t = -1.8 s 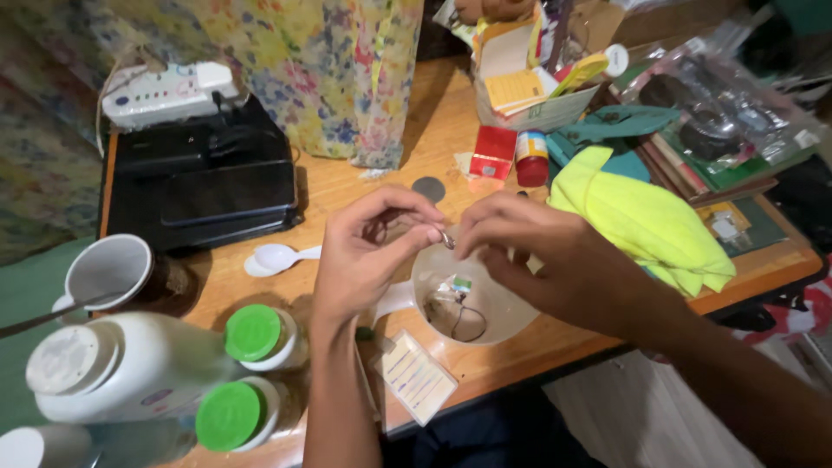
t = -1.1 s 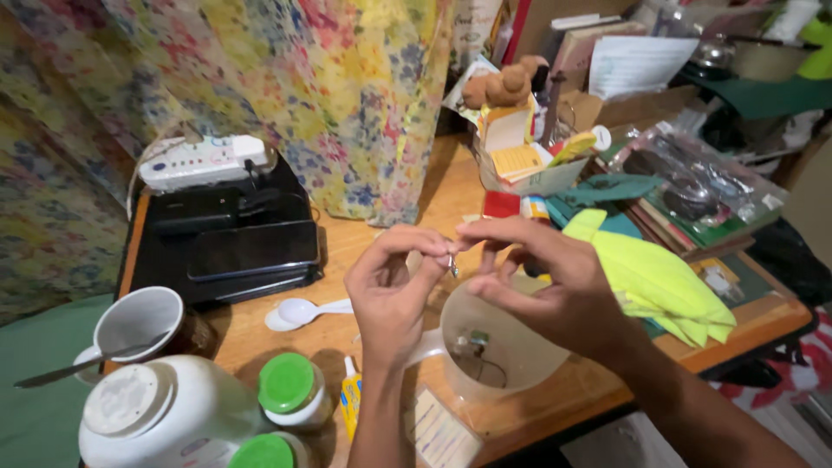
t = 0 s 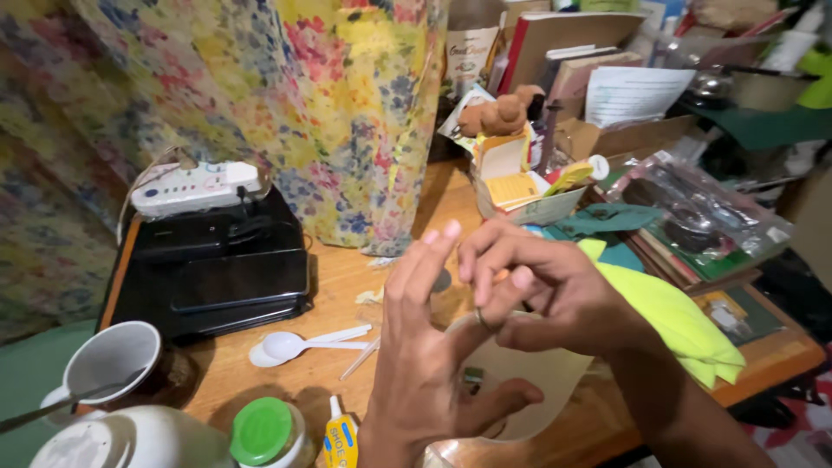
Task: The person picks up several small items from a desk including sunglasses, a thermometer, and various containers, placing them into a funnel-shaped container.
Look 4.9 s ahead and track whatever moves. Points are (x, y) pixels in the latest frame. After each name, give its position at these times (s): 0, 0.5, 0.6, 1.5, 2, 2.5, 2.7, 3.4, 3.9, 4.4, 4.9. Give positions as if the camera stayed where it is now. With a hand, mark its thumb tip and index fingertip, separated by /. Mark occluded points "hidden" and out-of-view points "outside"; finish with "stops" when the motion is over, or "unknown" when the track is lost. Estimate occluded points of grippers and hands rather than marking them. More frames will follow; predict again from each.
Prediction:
silver ring: (482, 319) (467, 300) (454, 314) (432, 346) hidden hidden hidden hidden hidden hidden hidden
left hand: (546, 389)/(518, 283) (540, 372)/(488, 254) (536, 379)/(484, 255) (517, 395)/(483, 281) (403, 283)/(383, 336) (422, 288)/(399, 285) (423, 289)/(401, 266) (430, 282)/(424, 266) (428, 281)/(425, 275) (425, 284)/(425, 281) (423, 285)/(427, 282)
right hand: (499, 337)/(484, 297) (482, 311)/(459, 288) (471, 323)/(452, 297) (477, 345)/(455, 304) (573, 389)/(582, 375) (569, 376)/(558, 353) (553, 407)/(514, 381) (541, 416)/(497, 399) (575, 427)/(517, 395) (566, 439)/(503, 410) (574, 436)/(505, 408)

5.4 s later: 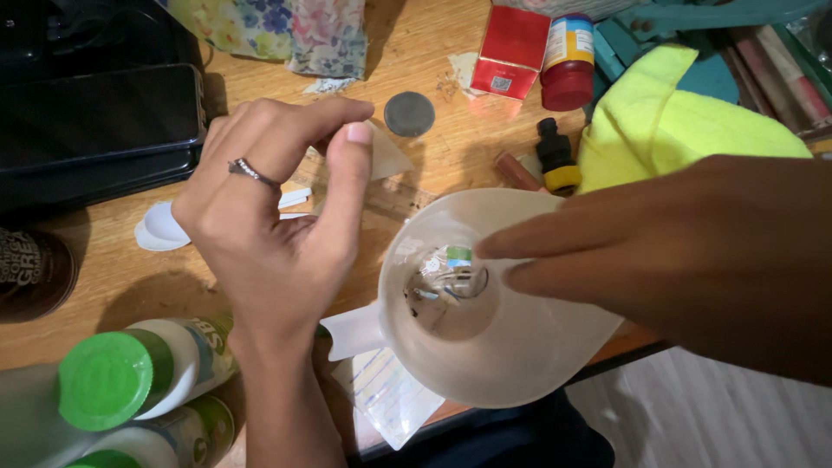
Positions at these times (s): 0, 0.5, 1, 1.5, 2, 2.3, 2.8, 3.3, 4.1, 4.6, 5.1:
translucent plastic pitcher with long spout: (494, 299) (494, 299) (496, 285) (495, 352) (502, 347) (530, 364) (532, 383) (534, 381) (508, 338) (504, 319) (491, 334)
small clear plastic bag: hidden hidden hidden hidden hidden hidden hidden hidden (453, 371) (539, 257) (532, 324)
left hand: (347, 128)/(355, 126) (352, 138)/(353, 151) (283, 216)/(316, 237) (264, 345)/(329, 364) (302, 405)/(353, 387) (315, 428)/(371, 399) (336, 415)/(368, 410) (332, 408)/(369, 406) (335, 378)/(369, 380) (303, 291)/(339, 339) (307, 276)/(338, 327)
right hand: (607, 323)/(533, 279) (786, 178)/(743, 135) (716, 221)/(662, 219) (750, 347)/(698, 302) outside/(574, 460) (442, 386)/(427, 340) (447, 341)/(428, 321) (446, 372)/(414, 329) (470, 407)/(461, 354) (591, 245)/(584, 232) (578, 316)/(577, 295)

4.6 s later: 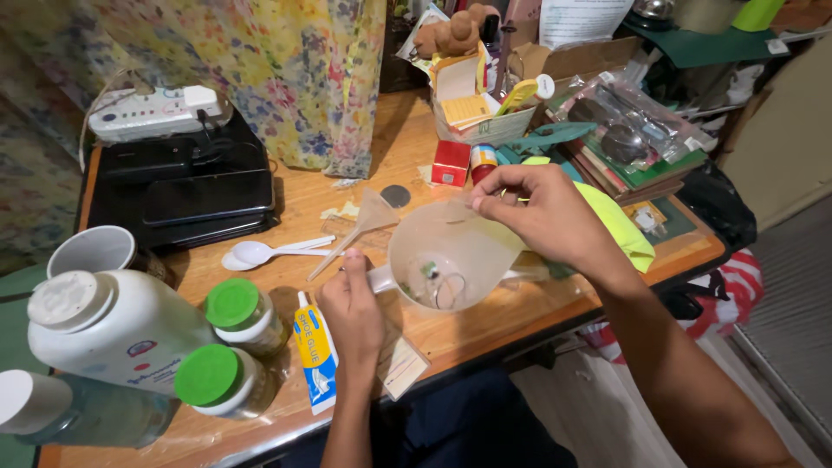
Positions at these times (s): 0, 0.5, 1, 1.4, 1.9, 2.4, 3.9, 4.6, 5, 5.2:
translucent plastic pitcher with long spout: (452, 255) (448, 268) (458, 271) (458, 271) (458, 271) (458, 271) (458, 271) (458, 271) (452, 273) (462, 281)
small clear plastic bag: (460, 216) (462, 247) (457, 239) (452, 233) (457, 235) (448, 242) (454, 246) (465, 240) (459, 248) (466, 273)
left hand: (353, 250)/(367, 294) (354, 248)/(366, 290) (367, 253)/(368, 257) (423, 247)/(420, 231) (435, 246)/(436, 235) (428, 245)/(429, 247) (446, 256)/(434, 252) (423, 257)/(412, 227) (401, 305)/(386, 268) (404, 314)/(393, 282)
right hand: (476, 203)/(478, 205) (477, 233)/(481, 234) (470, 228)/(476, 235) (469, 211)/(467, 220) (474, 205)/(468, 211) (471, 229)/(469, 220) (465, 252)/(472, 239) (476, 232)/(482, 222) (475, 267)/(476, 255) (475, 271)/(476, 258)

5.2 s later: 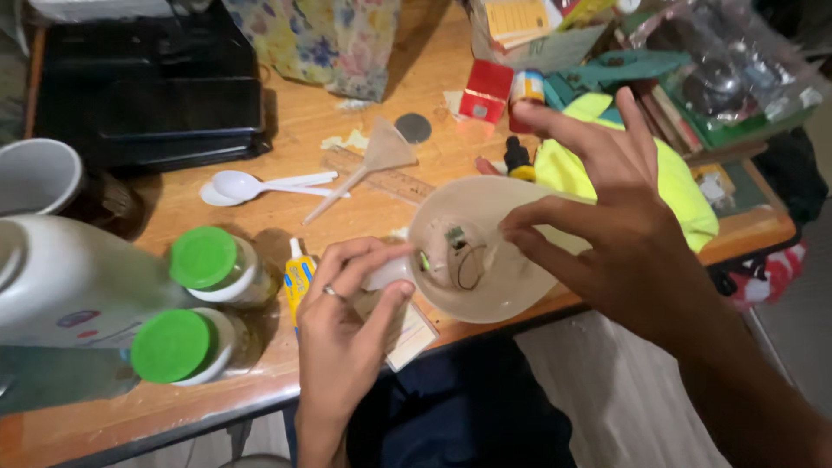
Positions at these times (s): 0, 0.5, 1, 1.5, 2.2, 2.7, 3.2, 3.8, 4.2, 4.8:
translucent plastic pitcher with long spout: (484, 248) (478, 266) (473, 271) (490, 273) (582, 306) (581, 304) (463, 227) (467, 239) (474, 239) (474, 239)
small clear plastic bag: (494, 247) (488, 239) (489, 246) (522, 225) hidden hidden hidden hidden hidden hidden
left hand: (406, 286)/(395, 245) (403, 311)/(378, 272) (397, 313)/(376, 280) (409, 310)/(370, 290) (444, 314)/(395, 287) (444, 310)/(394, 290) (396, 268)/(352, 274) (392, 291)/(348, 268) (424, 358)/(395, 332) (496, 232)/(480, 205)
right hand: (507, 246)/(511, 230) (512, 252)/(510, 233) (511, 255)/(512, 233) (557, 216)/(558, 202) (624, 188)/(621, 176) (615, 196)/(612, 182) (520, 204)/(516, 189) (518, 231)/(515, 215) (673, 213)/(579, 170) (530, 213)/(524, 195)

